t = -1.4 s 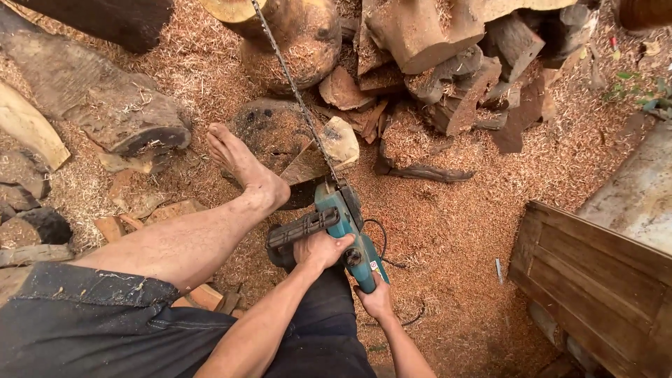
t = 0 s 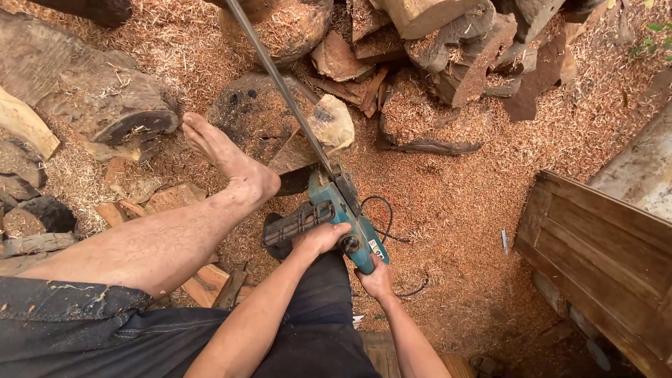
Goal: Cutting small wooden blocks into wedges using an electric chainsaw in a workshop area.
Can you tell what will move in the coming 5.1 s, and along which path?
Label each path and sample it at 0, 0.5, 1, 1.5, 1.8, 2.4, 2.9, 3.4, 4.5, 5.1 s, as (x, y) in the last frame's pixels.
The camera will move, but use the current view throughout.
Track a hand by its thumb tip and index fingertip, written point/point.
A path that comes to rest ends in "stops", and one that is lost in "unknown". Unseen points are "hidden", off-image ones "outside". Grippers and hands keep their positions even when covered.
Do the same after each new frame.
teal electric chainsaw: (336, 205) (334, 205) (333, 204) (335, 207) (345, 218) (336, 209) (335, 202) (332, 206) stops
left hand: (357, 224)/(340, 240) (357, 229)/(349, 233) (361, 229)/(343, 229) (357, 220)/(337, 235) (356, 232)/(340, 247) (357, 235)/(338, 225) (349, 233)/(339, 230) (348, 233)/(355, 238) (350, 238)/(344, 230) (350, 238)/(347, 240)
right hand: (353, 274)/(360, 264) (350, 273)/(356, 263) (352, 274)/(356, 264) (346, 269)/(358, 257) (352, 277)/(363, 264) (349, 276)/(358, 265) (346, 277)/(353, 267) (351, 276)/(353, 264) (346, 279)/(345, 267) (345, 280)/(344, 268)

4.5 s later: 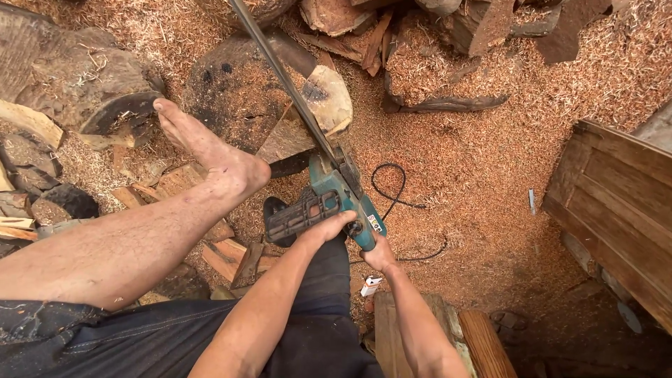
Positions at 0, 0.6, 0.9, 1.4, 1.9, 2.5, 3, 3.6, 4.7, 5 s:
left hand: (361, 217)/(355, 206) (361, 216)/(359, 217) (364, 216)/(356, 214) (365, 214)/(347, 218) (361, 218)/(334, 220) (365, 218)/(339, 219) (357, 217)/(331, 220) (355, 220)/(327, 218) (352, 217)/(329, 211) (357, 217)/(337, 215)
right hand: (360, 256)/(359, 243) (360, 257)/(358, 244) (358, 256)/(357, 244) (360, 271)/(360, 258) (358, 275)/(361, 265) (354, 266)/(356, 255) (351, 258)/(350, 248) (354, 251)/(350, 240) (352, 258)/(351, 246) (354, 262)/(354, 249)

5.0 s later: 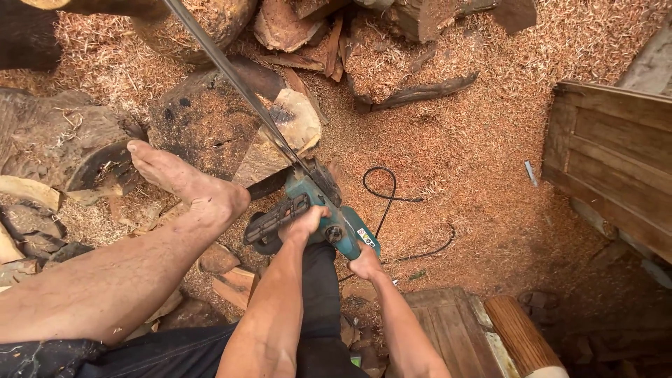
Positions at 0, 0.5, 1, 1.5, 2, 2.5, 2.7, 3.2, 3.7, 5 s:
teal electric chainsaw: (313, 193) (313, 193) (318, 193) (312, 195) (308, 194) (310, 194) (309, 190) (311, 190) (312, 190) (327, 198)
left hand: (336, 222)/(319, 223) (334, 219)/(320, 222) (337, 217)/(319, 223) (340, 219)/(316, 220) (337, 221)/(316, 222) (336, 214)/(311, 217) (336, 215)/(315, 218) (337, 214)/(318, 217) (341, 209)/(320, 211) (353, 227)/(333, 225)
right hand: (347, 268)/(345, 255) (350, 266)/(348, 254) (353, 258)/(350, 248) (352, 250)/(347, 240) (352, 248)/(345, 236) (346, 244)/(341, 225) (343, 243)/(340, 224) (343, 239)/(338, 222) (348, 237)/(342, 221) (357, 258)/(357, 245)

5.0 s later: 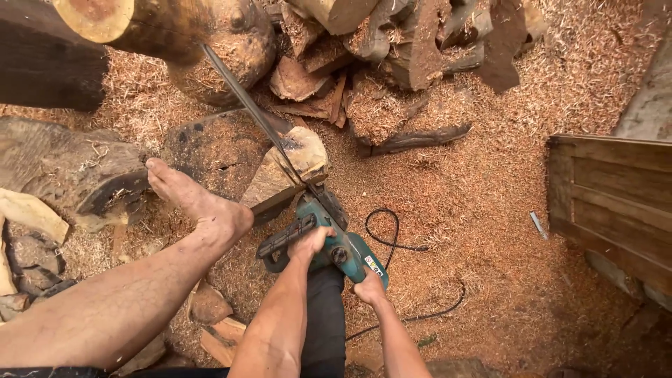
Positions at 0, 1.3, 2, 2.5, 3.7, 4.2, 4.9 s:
teal electric chainsaw: (320, 218) (263, 266) (188, 289) (173, 281) (199, 191) (215, 198) (215, 339)
pale and orange wooden block: (288, 170) (288, 170) (256, 162) (264, 144) (254, 267) (218, 304) (242, 297)
left hand: (342, 238)/(324, 242) (274, 297)/(270, 294) (186, 308)/(188, 321) (168, 294)/(175, 305) (188, 214)/(184, 215) (219, 223)/(211, 218) (210, 354)/(202, 356)
right hand: (352, 290)/(352, 277) (342, 312)/(334, 295) (236, 168)/(261, 157) (239, 176)/(251, 152) (240, 301)/(268, 268) outside/(240, 328) (251, 348)/(256, 302)

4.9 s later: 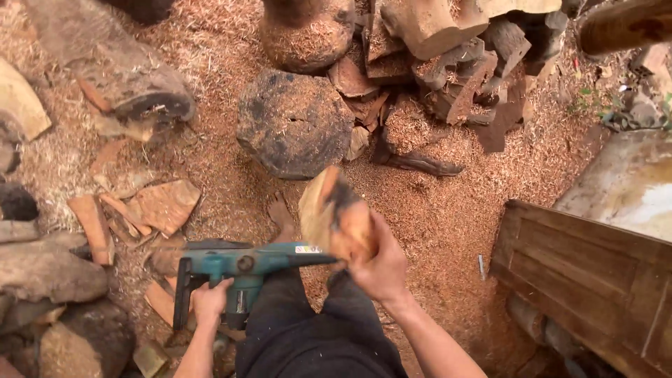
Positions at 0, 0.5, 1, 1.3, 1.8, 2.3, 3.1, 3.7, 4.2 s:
teal electric chainsaw: (233, 271) (222, 308) (202, 281) (196, 265) (196, 258) (197, 263) (291, 206) (382, 201) (371, 196)
pale and orange wooden block: (336, 217) (374, 250) (336, 163) (289, 130) (288, 124) (340, 107) (343, 112) stops
left hand: (230, 281)/(212, 285) (231, 323)/(228, 329) (200, 294)/(172, 310) (197, 276)/(186, 290) (196, 268)/(190, 279) (189, 274)/(161, 289) (291, 239)/(273, 249) (368, 225)/(371, 204) (356, 220)/(358, 213)
right hand: (353, 249)/(371, 215) (395, 261)/(406, 234) (331, 197)/(348, 171) (269, 151)/(266, 148) (299, 160)/(295, 111) (324, 135)/(355, 106) (403, 177)/(404, 172) (393, 273)/(398, 267) (380, 261)/(388, 253)

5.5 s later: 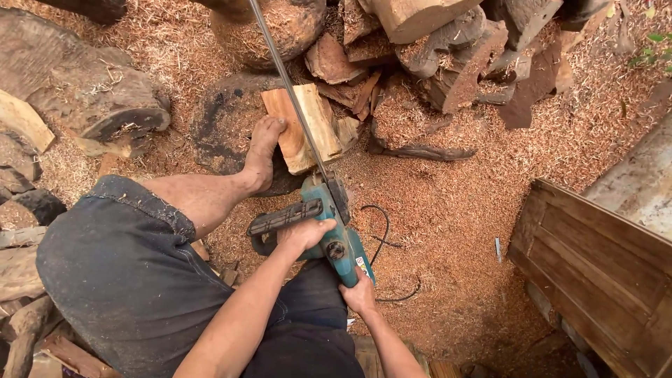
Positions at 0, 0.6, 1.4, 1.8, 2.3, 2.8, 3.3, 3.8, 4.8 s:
left hand: (335, 221)/(319, 237) (330, 208)/(309, 232) (327, 204)/(308, 227) (329, 202)/(309, 224) (337, 216)/(318, 236) (345, 229)/(321, 231) (335, 235)/(311, 230) (345, 222)/(320, 226) (336, 215)/(314, 216)
right hand: (341, 286)/(346, 272) (340, 296)/(349, 281) (339, 300)/(351, 284) (338, 298)/(350, 284) (343, 293)/(348, 283) (340, 292)/(342, 277) (339, 288)/(339, 274) (343, 290)/(345, 276) (340, 304)/(346, 292)

